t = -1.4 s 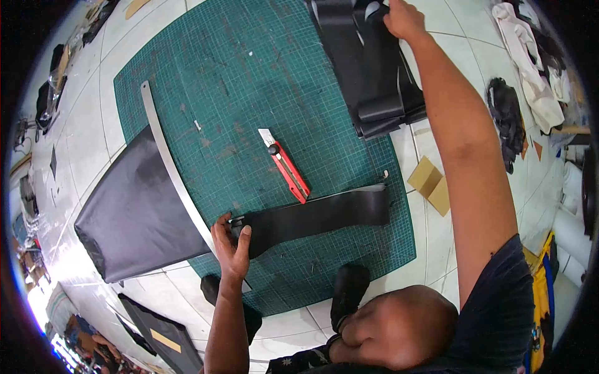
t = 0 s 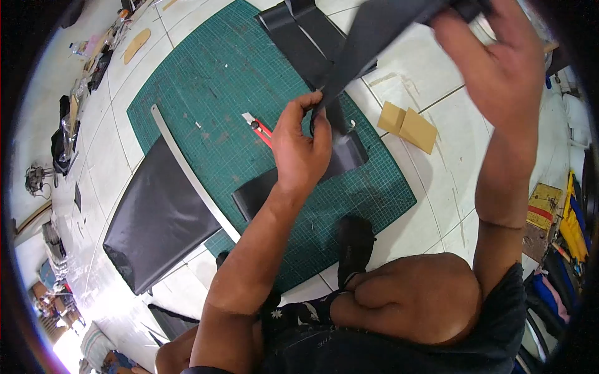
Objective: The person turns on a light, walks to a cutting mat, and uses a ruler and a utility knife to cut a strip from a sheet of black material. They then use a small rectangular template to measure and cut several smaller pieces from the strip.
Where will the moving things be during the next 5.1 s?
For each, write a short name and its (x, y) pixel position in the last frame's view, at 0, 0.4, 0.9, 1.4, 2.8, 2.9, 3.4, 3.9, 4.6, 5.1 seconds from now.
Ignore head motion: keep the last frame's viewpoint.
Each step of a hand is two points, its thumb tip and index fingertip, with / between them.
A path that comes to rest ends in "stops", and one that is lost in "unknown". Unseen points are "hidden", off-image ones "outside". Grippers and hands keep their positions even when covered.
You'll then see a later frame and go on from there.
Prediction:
folded black material strip: (370, 37) (341, 201) (344, 204) (327, 200) (308, 167) (308, 165) (316, 165) stops
folded black material strip: (323, 30) (323, 30) (323, 30) (323, 30) (323, 30) (323, 30) (323, 30) (331, 26) (349, 47) (366, 80)
left hand: (324, 116)/(315, 99) (303, 225)/(310, 213) (303, 228)/(307, 212) (267, 233)/(268, 220) (252, 193)/(232, 179) (251, 192)/(232, 180) (246, 189)/(229, 179) (243, 130)/(232, 119) (344, 59)/(341, 65) (331, 110)/(340, 89)
right hand: (452, 25)/outside (406, 181)/(406, 174) (389, 194)/(391, 181) (385, 183)/(390, 180) (345, 156)/(366, 125) (355, 140)/(373, 111) (361, 60)/(351, 41) (358, 39)/(356, 32) (348, 117)/(351, 90) (432, 65)/(386, 50)

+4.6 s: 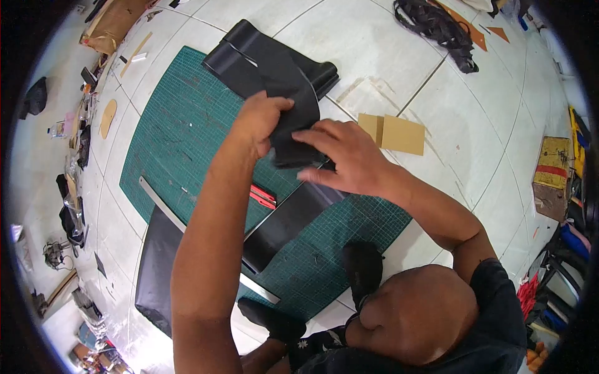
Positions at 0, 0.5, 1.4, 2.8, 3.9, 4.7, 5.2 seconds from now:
folded black material strip: (288, 82) (306, 136) (293, 226) (292, 219) stops
folded black material strip: (236, 73) (236, 73) (236, 73) (236, 73) (236, 73) (236, 73) (238, 96)
left hand: (291, 96)/(293, 99) (271, 193)/(280, 155) (265, 254)/(260, 239) (284, 261)/(264, 216) (267, 250)/(261, 215) (283, 259)/(253, 216) (264, 185)/(255, 177)
right hand: (308, 167)/(303, 135) (388, 73)/(328, 73) (334, 194)/(336, 177) (333, 183)/(332, 160) (330, 185)/(334, 156) (320, 135)/(321, 98) (299, 109)/(291, 105)

